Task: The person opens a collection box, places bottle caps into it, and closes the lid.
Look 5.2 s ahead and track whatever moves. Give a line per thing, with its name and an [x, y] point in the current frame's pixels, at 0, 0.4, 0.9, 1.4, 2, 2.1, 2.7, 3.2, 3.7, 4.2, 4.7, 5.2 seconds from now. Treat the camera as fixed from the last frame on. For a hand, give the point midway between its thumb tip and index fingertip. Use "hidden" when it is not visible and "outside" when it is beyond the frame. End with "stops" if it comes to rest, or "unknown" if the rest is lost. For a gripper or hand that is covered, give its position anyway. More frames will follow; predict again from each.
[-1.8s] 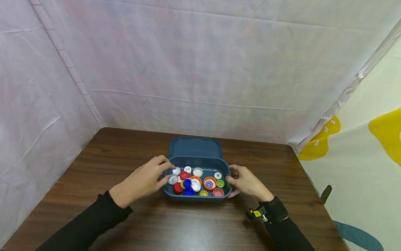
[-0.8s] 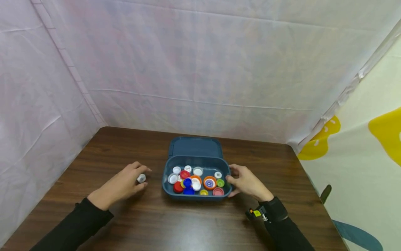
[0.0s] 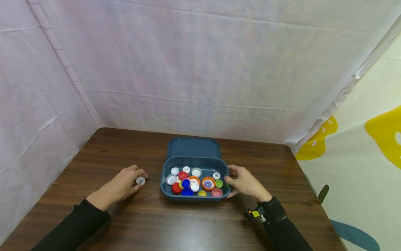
small white bottle cap: [140, 181] [141, 181] [147, 171] [172, 171] [201, 183] [205, 191] stops
left hand: [144, 182] [144, 182] [151, 173] [175, 174] [203, 183] [204, 183] [194, 178] [175, 166] [166, 165] [167, 167] stops

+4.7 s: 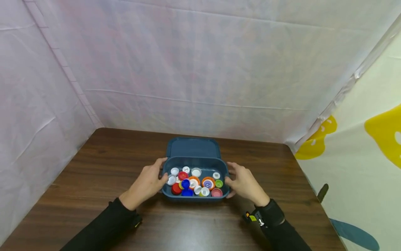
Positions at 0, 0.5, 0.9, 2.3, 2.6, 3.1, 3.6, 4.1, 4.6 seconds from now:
blue plastic box: [195, 179] [198, 179] [197, 179] [201, 177] [187, 179] [190, 180] stops
right hand: [223, 171] [225, 172] [224, 171] [225, 169] [215, 170] [218, 172] [220, 164] [220, 148] [217, 148]

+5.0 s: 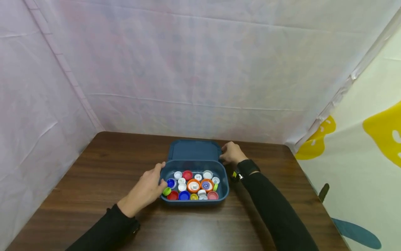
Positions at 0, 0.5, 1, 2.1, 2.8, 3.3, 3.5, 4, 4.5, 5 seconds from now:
blue plastic lid: [195, 151] [198, 150] [199, 149] [198, 140] [197, 147] [200, 151] [202, 160] [200, 163] [198, 165] [196, 172]
left hand: [165, 172] [164, 173] [165, 173] [166, 150] [166, 156] [165, 154] [166, 158] [164, 156] [163, 157] [164, 166]
right hand: [219, 153] [221, 153] [223, 152] [228, 142] [228, 146] [233, 146] [229, 151] [228, 151] [229, 150] [224, 157]

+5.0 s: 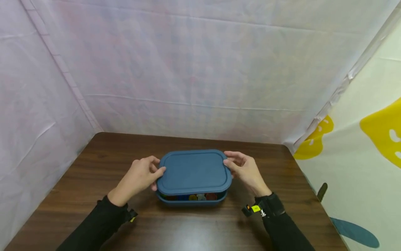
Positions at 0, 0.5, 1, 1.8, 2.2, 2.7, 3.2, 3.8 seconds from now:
blue plastic box: [192, 198] [192, 198] [192, 198] [192, 198] [195, 207] [197, 199] stops
blue plastic lid: [194, 172] [192, 178] [193, 179] [193, 180] [193, 181] [197, 175] stops
left hand: [163, 166] [161, 171] [163, 173] [164, 173] [165, 173] [169, 166] [195, 170] unknown
right hand: [222, 157] [218, 165] [219, 168] [217, 169] [219, 169] [223, 166] [206, 166] unknown

